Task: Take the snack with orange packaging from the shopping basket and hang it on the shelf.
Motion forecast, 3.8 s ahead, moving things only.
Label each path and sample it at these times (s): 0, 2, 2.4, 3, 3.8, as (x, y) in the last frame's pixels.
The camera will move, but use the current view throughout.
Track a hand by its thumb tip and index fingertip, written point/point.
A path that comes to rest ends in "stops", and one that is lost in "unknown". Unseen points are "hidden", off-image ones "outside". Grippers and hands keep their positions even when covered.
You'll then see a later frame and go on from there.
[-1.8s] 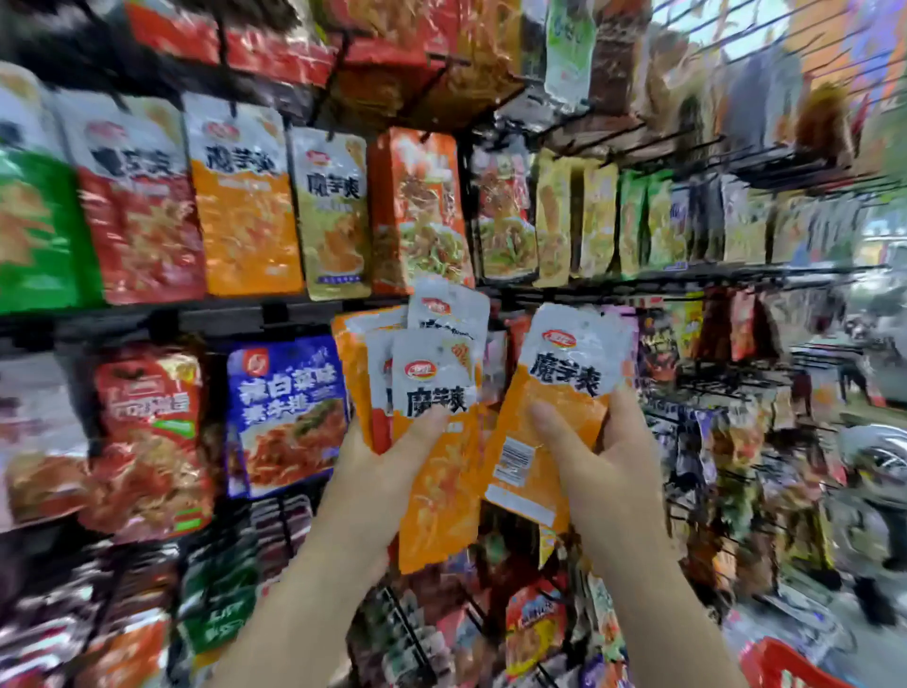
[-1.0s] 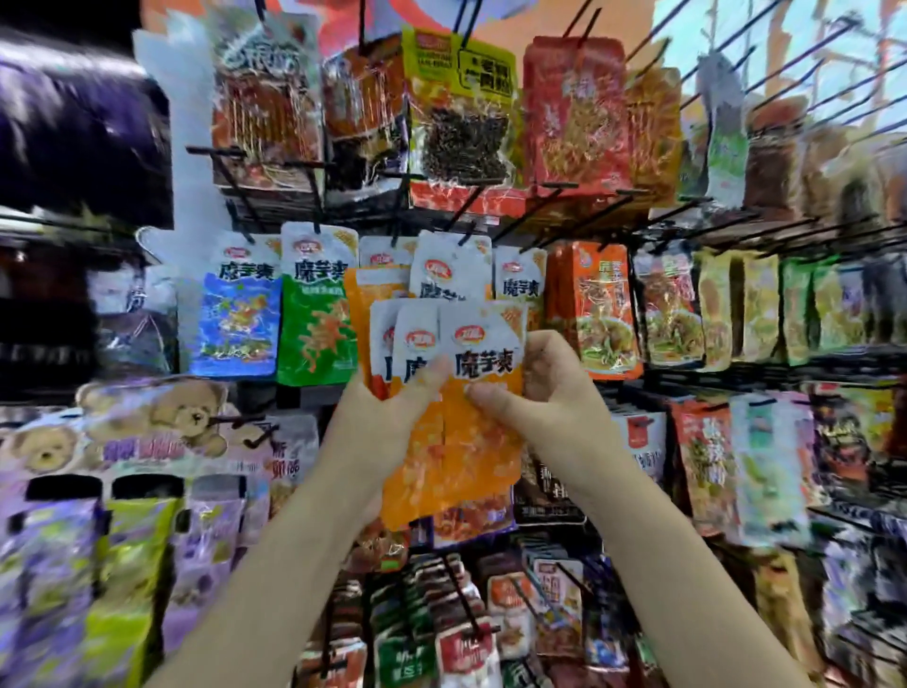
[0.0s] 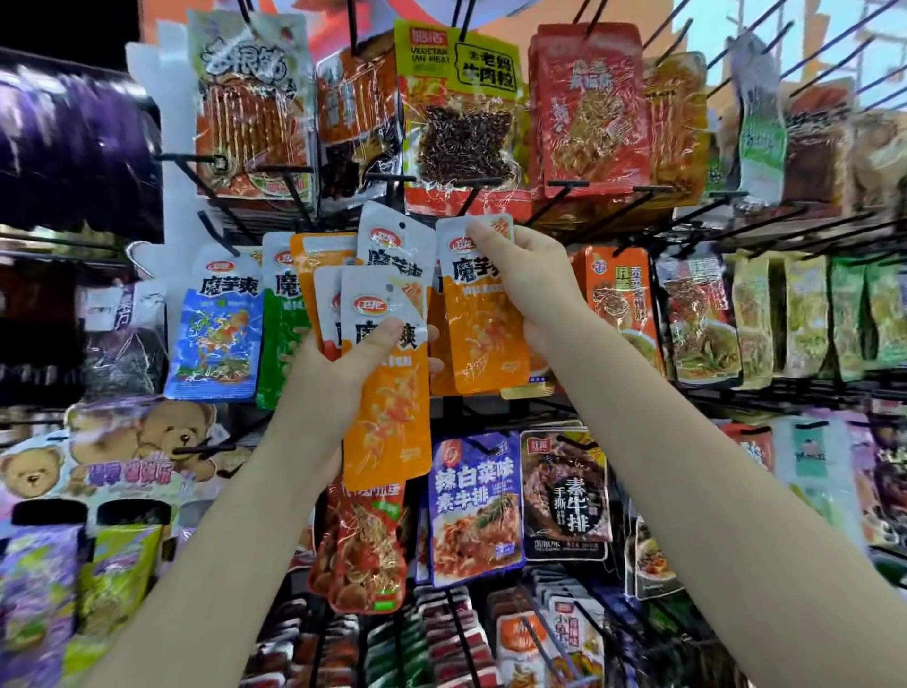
orange and white konjac snack packet: (483, 305) (437, 324) (437, 324) hidden hidden
orange and white konjac snack packet: (384, 377) (506, 349) (485, 308) (472, 304) (469, 318)
red and white konjac snack packet: (327, 326) hidden (373, 378) (376, 380) (378, 384)
orange and white konjac snack packet: (400, 252) hidden (377, 258) (380, 258) (384, 263)
orange and white konjac snack packet: (308, 277) hidden (284, 293) stops
right hand: (470, 222)/(467, 251) (498, 266)/(489, 287) (471, 224)/(469, 236) (457, 219)/(450, 233) (460, 285)/(477, 259)

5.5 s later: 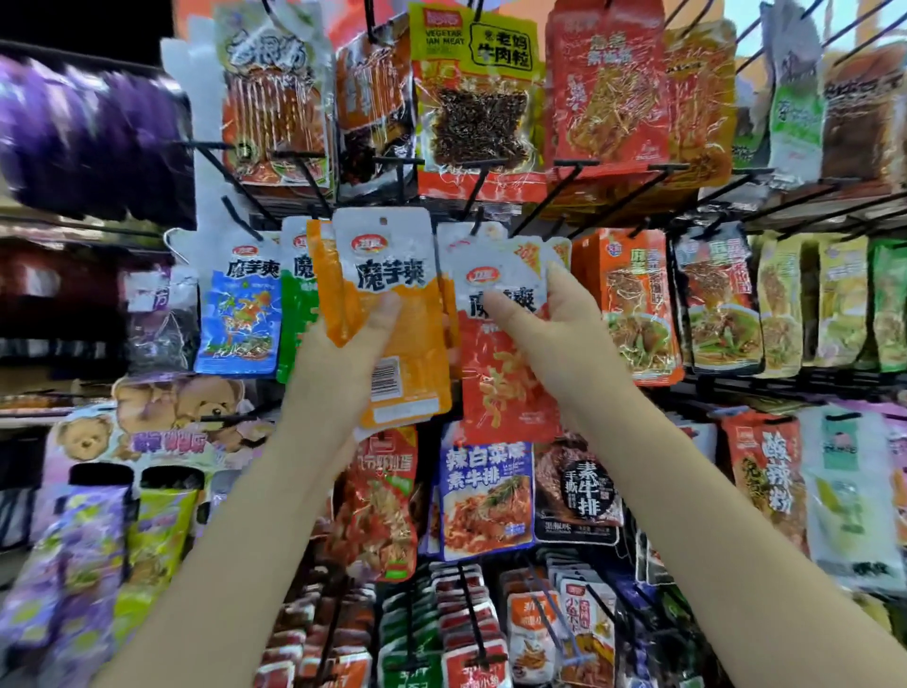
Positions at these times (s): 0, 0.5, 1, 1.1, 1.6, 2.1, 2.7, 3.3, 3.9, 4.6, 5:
orange and white konjac snack packet: hidden (275, 303) (274, 306) (273, 308) (271, 316) (279, 324) (381, 317) (457, 325) (486, 286) (481, 288) (491, 301)
orange and white konjac snack packet: hidden (208, 272) (219, 278) (219, 277) (227, 281) (232, 288) (321, 298) (391, 295) (395, 303) (394, 305) (405, 306)

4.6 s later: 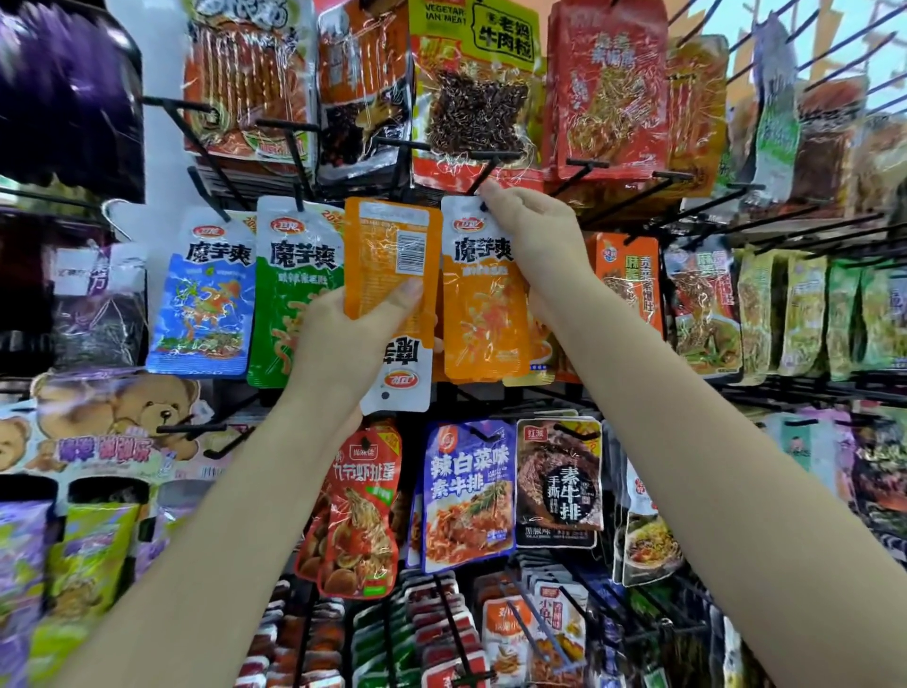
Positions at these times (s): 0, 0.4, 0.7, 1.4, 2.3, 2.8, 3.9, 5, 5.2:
orange and white konjac snack packet: (485, 289) (492, 303) (488, 347) (488, 347) hidden hidden hidden hidden hidden
orange and white konjac snack packet: (391, 304) (401, 304) (459, 301) (546, 296) (474, 285) (464, 295) (467, 301) (455, 294) (455, 294)
blue and white konjac snack packets: (203, 295) (203, 295) (203, 295) (203, 295) (203, 295) (203, 295) (203, 295) (238, 295) (235, 293)
left hand: (420, 277)/(433, 286) (421, 292)/(422, 275) (457, 318)/(453, 282) (507, 253)/(506, 284) (481, 188)/(484, 206) (464, 287)/(450, 209) (458, 319)/(471, 263) (246, 310)/(214, 266) (240, 311)/(202, 251)
right hand: (475, 180)/(468, 215) (464, 261)/(483, 239) (476, 254)/(490, 257) (549, 279)/(559, 283) (491, 196)/(485, 210) (495, 280)/(518, 212) (473, 325)/(477, 247) (263, 358)/(282, 255) (269, 363)/(317, 261)

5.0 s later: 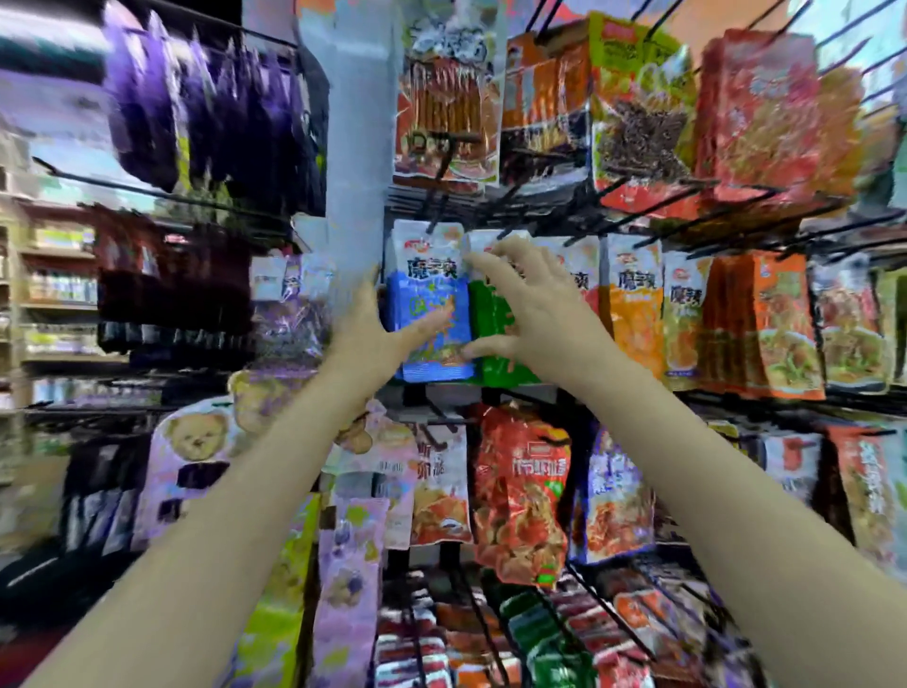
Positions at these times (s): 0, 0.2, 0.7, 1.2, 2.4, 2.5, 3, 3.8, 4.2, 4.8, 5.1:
blue and white konjac snack packets: (431, 302) (427, 301) (430, 301) (432, 301) (425, 300) (425, 299) (430, 298) (428, 300) (458, 284) stops
left hand: (449, 317)/(403, 275) (449, 318)/(388, 262) (440, 306)/(394, 255) (447, 298)/(385, 242) (416, 293)/(379, 264) (416, 291)/(377, 270) (428, 297)/(408, 280) (411, 315)/(389, 294) (451, 306)/(429, 233) (475, 328)/(457, 256) (472, 331)/(454, 265)
right hand: (464, 360)/(475, 267) (467, 365)/(501, 273) (484, 341)/(480, 266) (478, 301)/(490, 262) (418, 285)/(419, 303) (409, 286)/(409, 299) (406, 289)/(403, 305) (448, 356)/(434, 357) (550, 307)/(536, 325) (514, 284)/(523, 298) (516, 289)/(529, 324)

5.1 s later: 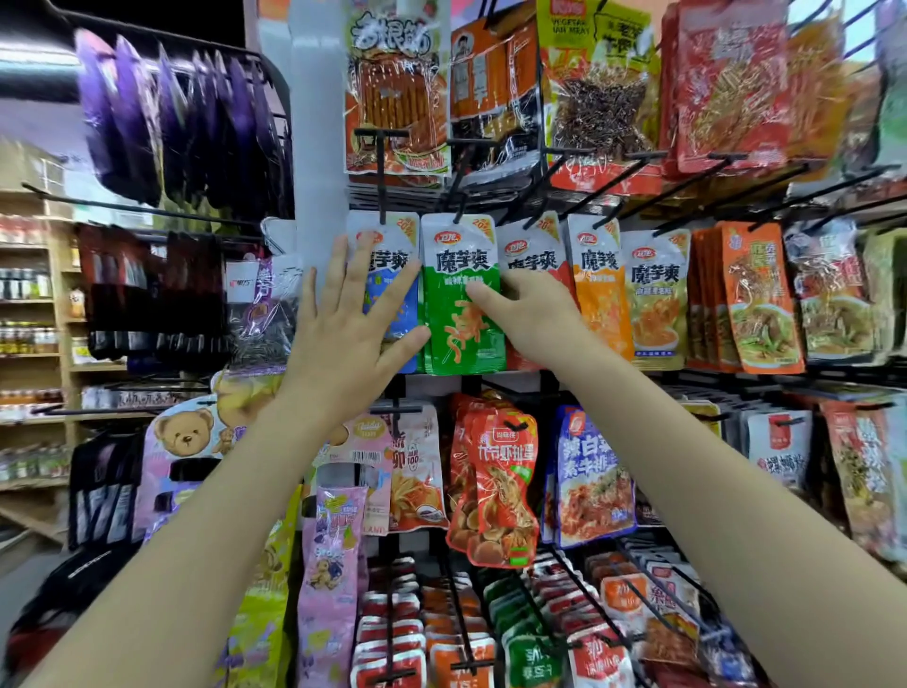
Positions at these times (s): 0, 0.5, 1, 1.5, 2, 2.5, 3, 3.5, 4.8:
left hand: (423, 321)/(408, 258) (439, 290)/(411, 268) (442, 304)/(428, 301) (473, 326)/(462, 264) (487, 340)/(494, 277) (487, 343)/(494, 271) (489, 344)/(492, 261) (489, 344)/(492, 262) (611, 351)/(615, 289)
right hand: (467, 278)/(487, 312) (478, 290)/(499, 301) (479, 294)/(485, 303) (541, 280)/(566, 274) (529, 306)/(537, 276) (523, 328)/(512, 285) (506, 320)/(509, 332) (539, 313)/(553, 282) (656, 316)/(676, 268)

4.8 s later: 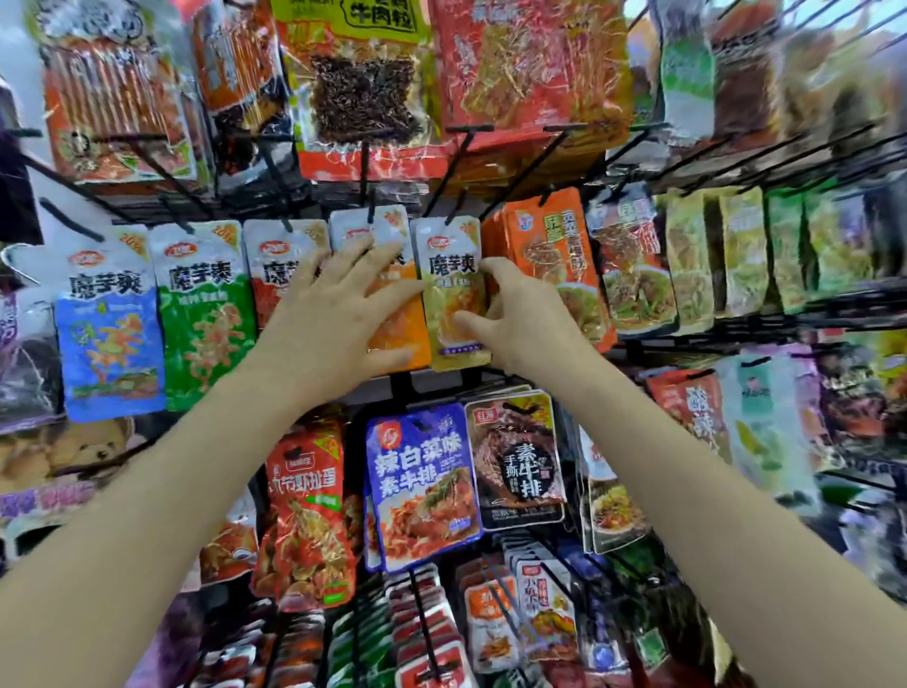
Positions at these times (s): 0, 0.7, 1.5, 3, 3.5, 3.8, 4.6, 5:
stack of red-orange snack packets: (556, 267) (541, 274) (545, 280) (541, 280) stops
left hand: (408, 353)/(411, 284) (558, 276)/(527, 266) (552, 268)/(521, 264) (552, 260)/(486, 251) (544, 268)/(482, 256) (550, 277)/(482, 257) (555, 272)/(479, 244) (550, 271)/(489, 246)
right hand: (451, 309)/(477, 253) (558, 265)/(569, 260) (548, 249)/(548, 279) (532, 261)/(516, 279) (529, 265)/(505, 270) (534, 269)/(506, 272) (534, 267)/(510, 265) (529, 272)/(507, 279)

